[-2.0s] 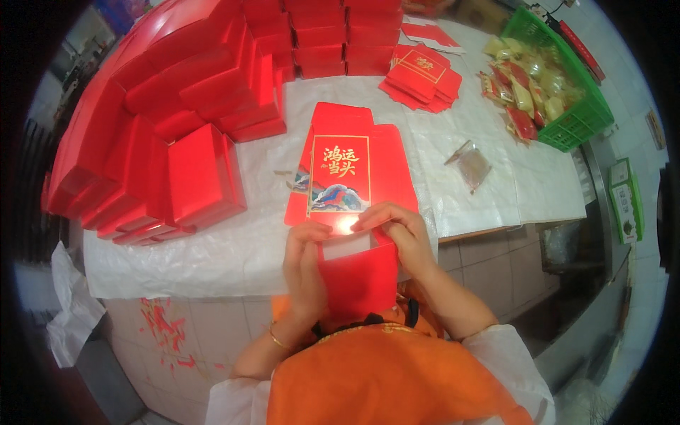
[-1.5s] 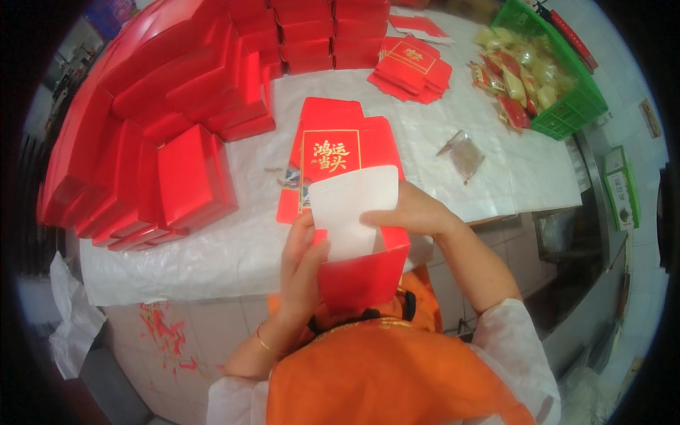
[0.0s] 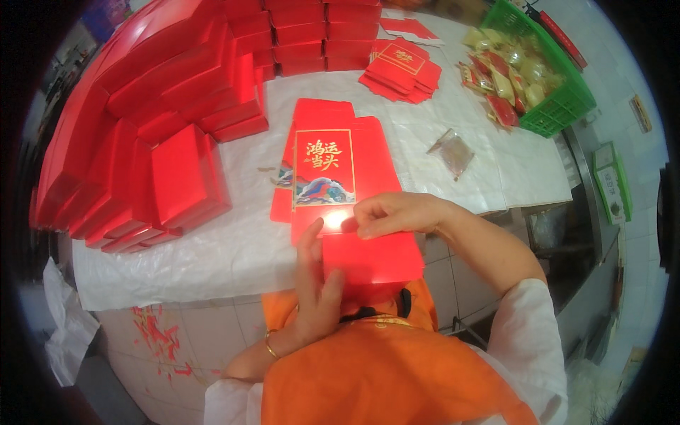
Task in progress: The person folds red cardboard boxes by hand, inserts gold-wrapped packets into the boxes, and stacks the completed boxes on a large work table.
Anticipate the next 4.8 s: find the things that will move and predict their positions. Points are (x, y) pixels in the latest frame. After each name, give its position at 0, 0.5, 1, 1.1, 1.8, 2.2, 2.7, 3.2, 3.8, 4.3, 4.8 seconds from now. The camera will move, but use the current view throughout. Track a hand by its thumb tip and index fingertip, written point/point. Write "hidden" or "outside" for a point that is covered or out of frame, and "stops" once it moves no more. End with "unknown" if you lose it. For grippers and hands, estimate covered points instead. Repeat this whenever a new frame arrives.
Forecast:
red cardboard gift box: (368, 266) (362, 264) (355, 263) (357, 264) (356, 275) (357, 274) (355, 272) (354, 265) stops
left hand: (341, 272)/(321, 222) (336, 275)/(312, 222) (324, 255)/(330, 228) (330, 257)/(340, 234) (323, 248)/(341, 240) (324, 249)/(346, 241) (330, 262)/(343, 245) (322, 267)/(323, 227) (323, 259)/(322, 224) stops
right hand: (356, 236)/(373, 234) (326, 244)/(359, 223) (375, 264)/(353, 226) (376, 263)/(356, 226) (382, 247)/(354, 234) (384, 249)/(357, 234) (383, 265)/(354, 236) (397, 246)/(375, 221) (401, 228)/(395, 220) (400, 233)/(400, 230) (396, 238)/(394, 232)

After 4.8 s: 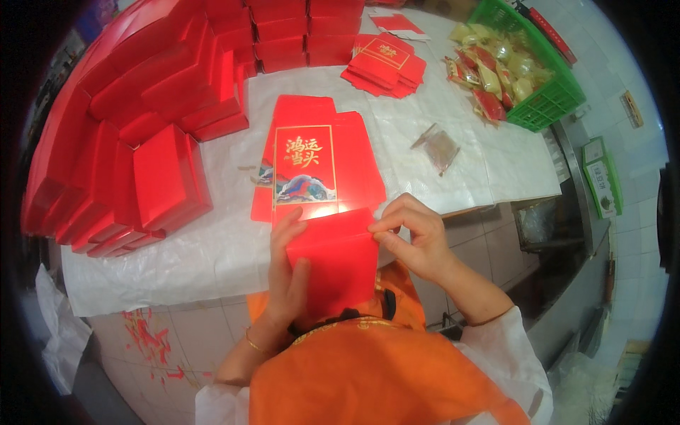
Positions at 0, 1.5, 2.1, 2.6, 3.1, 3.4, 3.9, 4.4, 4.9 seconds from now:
red cardboard gift box: (335, 263) (362, 236) (276, 182) (303, 193) (314, 200) (315, 202) (316, 188) (306, 188) (308, 194)
clear and gold food packet: (438, 148) (438, 148) (438, 148) (437, 157) (320, 169) (263, 195) (265, 181) (313, 192) (302, 204)
left hand: (305, 257)/(302, 224) (339, 265)/(303, 212) (258, 211)/(245, 190) (301, 228)/(273, 197) (303, 223)/(274, 191) (315, 228)/(282, 190) (312, 224)/(274, 186) (306, 225)/(266, 180) (298, 219)/(264, 171)
right hand: (378, 236)/(376, 230) (373, 221)/(358, 178) (361, 204)/(362, 155) (433, 159)/(429, 142) (340, 185)/(331, 124) (306, 192)/(273, 168) (308, 171)/(304, 154) (329, 148)/(332, 136) (342, 168)/(335, 126)

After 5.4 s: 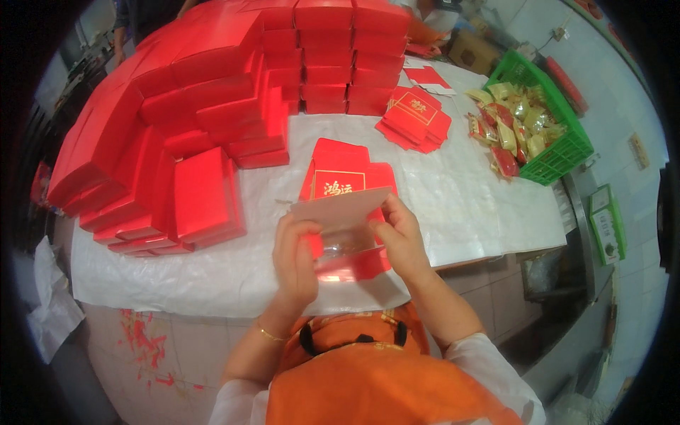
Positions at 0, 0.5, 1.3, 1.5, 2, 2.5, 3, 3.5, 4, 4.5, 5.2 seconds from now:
red cardboard gift box: (346, 240) (342, 244) (347, 244) (348, 244) (345, 246) (343, 241) (349, 240) (354, 242) (354, 239) (351, 229) (356, 227)
left hand: (306, 244)/(316, 229) (305, 239)/(304, 223) (328, 254)/(322, 229) (334, 253)/(323, 226) (335, 253)/(297, 216) (334, 245)/(315, 205) (338, 248)/(307, 200) (328, 232)/(332, 221) (330, 241)/(334, 223) (324, 239)/(327, 222) (328, 244)/(332, 223)
right hand: (371, 224)/(362, 195) (368, 216)/(361, 221) (353, 210)/(344, 189) (344, 213)/(338, 181) (304, 225)/(295, 184) (349, 252)/(331, 205) (355, 233)/(332, 207) (358, 233)/(338, 208) (362, 234)/(344, 212) (380, 214)/(362, 199) (394, 223)/(380, 202)

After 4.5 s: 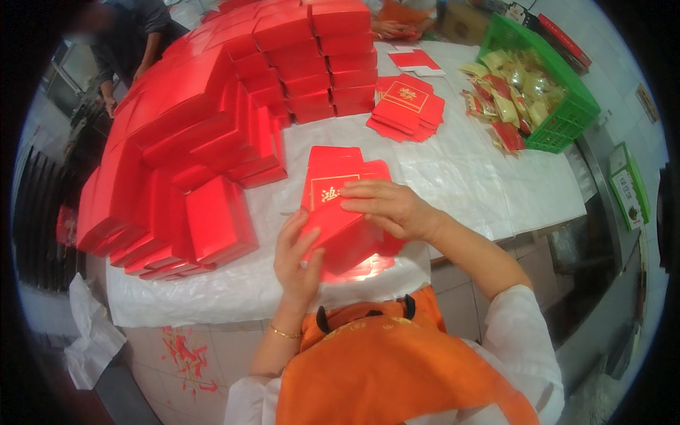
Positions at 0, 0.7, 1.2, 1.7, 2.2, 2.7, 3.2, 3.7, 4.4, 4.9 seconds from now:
red cardboard gift box: (343, 234) (348, 231) (344, 228) (272, 212) (212, 214) (198, 219) (191, 223) stops
red cardboard gift box: (344, 189) (344, 189) (344, 189) (344, 189) (344, 189) (344, 189) (346, 215) (343, 211) (356, 270) (350, 284)
left hand: (319, 247)/(318, 232) (324, 251)/(322, 233) (344, 261)/(311, 227) (250, 272)/(239, 250) (227, 277)/(227, 261) (219, 277)/(222, 262) (303, 244)/(304, 233) (313, 207)/(307, 196) (318, 245)/(326, 232) (317, 272)/(320, 248)
right hand: (368, 217)/(346, 207) (384, 223)/(363, 206) (377, 239)/(371, 195) (299, 230)/(305, 224) (250, 226)/(252, 211) (233, 242)/(233, 219) (363, 213)/(362, 192) (369, 228)/(373, 205) (392, 250)/(385, 213) (385, 293)/(375, 273)

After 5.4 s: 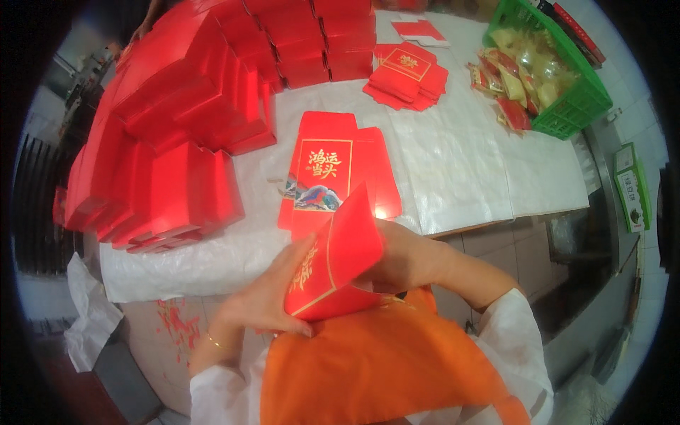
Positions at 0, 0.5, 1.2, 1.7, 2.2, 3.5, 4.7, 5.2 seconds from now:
red cardboard gift box: (333, 260) (318, 227) (288, 239) (293, 213) (303, 198) (325, 245) (345, 252) (353, 255)
left hand: (311, 330)/(307, 235) (295, 260)/(314, 221) (284, 229)/(268, 210) (298, 222)/(279, 201) (306, 227)/(293, 206) (297, 230)/(306, 234) (339, 252)/(325, 226) (351, 258)/(340, 231)
right hand: (360, 284)/(340, 270) (334, 223)/(334, 181) (310, 238)/(319, 190) (327, 217)/(340, 176) (337, 220)/(349, 174) (357, 219)/(357, 220) (370, 241)/(363, 228) (355, 233)/(360, 231)

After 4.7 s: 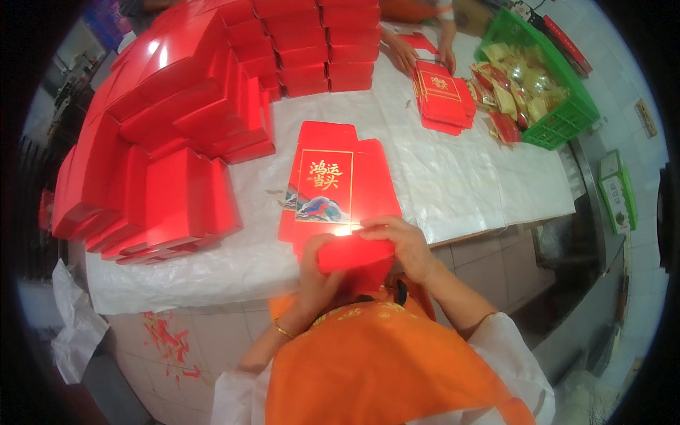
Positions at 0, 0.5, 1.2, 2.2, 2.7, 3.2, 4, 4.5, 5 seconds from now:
red cardboard gift box: (356, 263) (363, 266) (349, 249) (356, 258) stops
left hand: (342, 263)/(329, 237) (354, 270)/(344, 243) (334, 236)/(322, 204) (330, 220)/(337, 212) (340, 232)/(330, 204) (345, 241)/(324, 203) (345, 240)/(326, 202) (339, 239)/(321, 217) (339, 240)/(328, 224)
right hand: (378, 252)/(369, 239) (360, 245)/(363, 242) (349, 246)/(330, 212) (364, 221)/(346, 211) (375, 221)/(343, 210) (377, 224)/(344, 213) (361, 232)/(342, 216) (370, 219)/(352, 211) (370, 215)/(352, 208)

